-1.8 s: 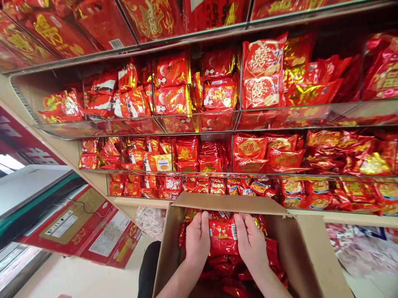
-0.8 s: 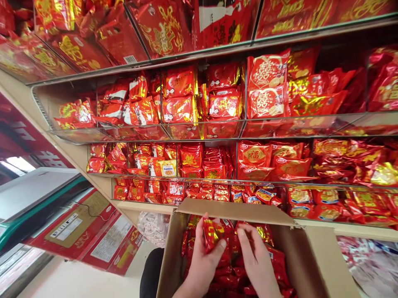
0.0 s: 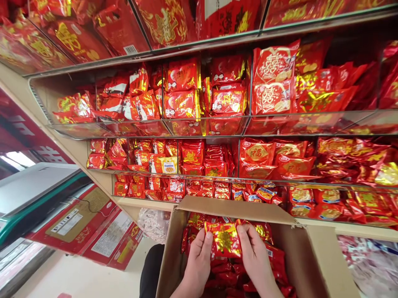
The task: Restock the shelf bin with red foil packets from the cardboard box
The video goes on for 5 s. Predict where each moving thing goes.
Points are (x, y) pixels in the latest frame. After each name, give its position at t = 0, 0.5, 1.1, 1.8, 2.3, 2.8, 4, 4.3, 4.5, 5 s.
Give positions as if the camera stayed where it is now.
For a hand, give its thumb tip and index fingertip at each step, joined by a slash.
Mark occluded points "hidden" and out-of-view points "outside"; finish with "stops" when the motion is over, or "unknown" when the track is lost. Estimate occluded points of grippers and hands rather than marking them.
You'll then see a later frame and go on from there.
stack of red foil packets: (225, 239) (216, 249) (215, 146) hidden hidden hidden hidden hidden hidden hidden
stack of red foil packets: hidden hidden hidden hidden hidden hidden (231, 250) (230, 252) (229, 253) (227, 240)
left hand: (209, 232)/(210, 228) (219, 260)/(219, 248) (176, 228)/(171, 215) (177, 232)/(174, 218) (178, 233)/(174, 220) (176, 232)/(173, 219) (216, 242)/(216, 232) (218, 238)/(218, 234) (218, 242)/(214, 237) (216, 223)/(216, 228)
right hand: (240, 229)/(237, 236) (223, 254)/(221, 241) (222, 152)/(220, 147) (215, 132)/(216, 132) unknown

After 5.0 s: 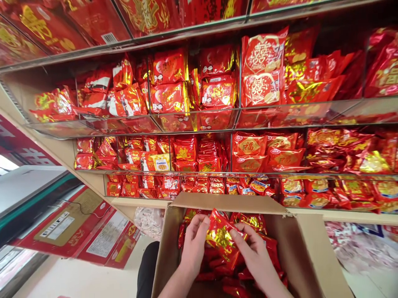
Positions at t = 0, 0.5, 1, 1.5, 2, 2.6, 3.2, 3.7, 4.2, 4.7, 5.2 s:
stack of red foil packets: (221, 234) (221, 245) (216, 218) (208, 140) hidden hidden hidden hidden hidden hidden hidden
left hand: (209, 219)/(210, 223) (207, 227)/(208, 231) (183, 230)/(183, 223) (173, 224)/(168, 211) (191, 190)/(189, 176) (192, 183)/(187, 169) (195, 177)/(189, 166) (195, 177)/(189, 165) (194, 176)/(188, 165) (185, 172)/(187, 165) (181, 159)/(191, 150)
right hand: (231, 231)/(231, 232) (236, 227)/(231, 230) (225, 217)/(224, 208) (214, 137)/(218, 133) (207, 133)/(210, 129) (207, 130)/(207, 126) (192, 144)/(192, 144) (192, 151)/(193, 145) (193, 157)/(193, 154) (195, 165)/(196, 168) (192, 161)/(194, 162)

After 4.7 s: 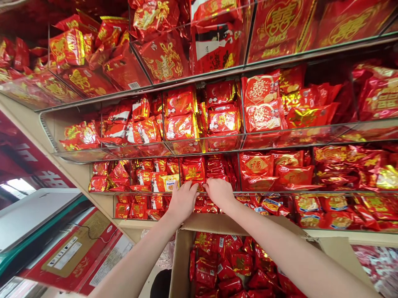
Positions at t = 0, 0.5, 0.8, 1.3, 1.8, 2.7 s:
left hand: (197, 192)/(198, 185) (192, 179)/(201, 169) (191, 179)/(202, 170) (201, 181)/(204, 164) (235, 287)/(243, 275) (240, 264)/(241, 266)
right hand: (206, 184)/(207, 188) (202, 180)/(205, 181) (204, 181)/(205, 183) (269, 290)/(258, 277) (270, 289)/(265, 284) (251, 274)/(248, 267)

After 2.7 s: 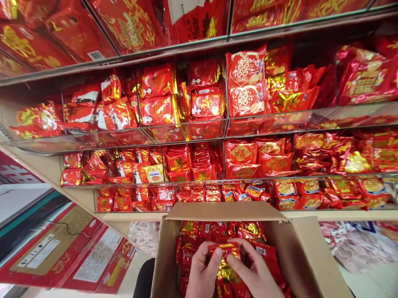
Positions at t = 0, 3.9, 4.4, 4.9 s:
right hand: (229, 257)/(227, 250) (197, 191)/(192, 177) unknown

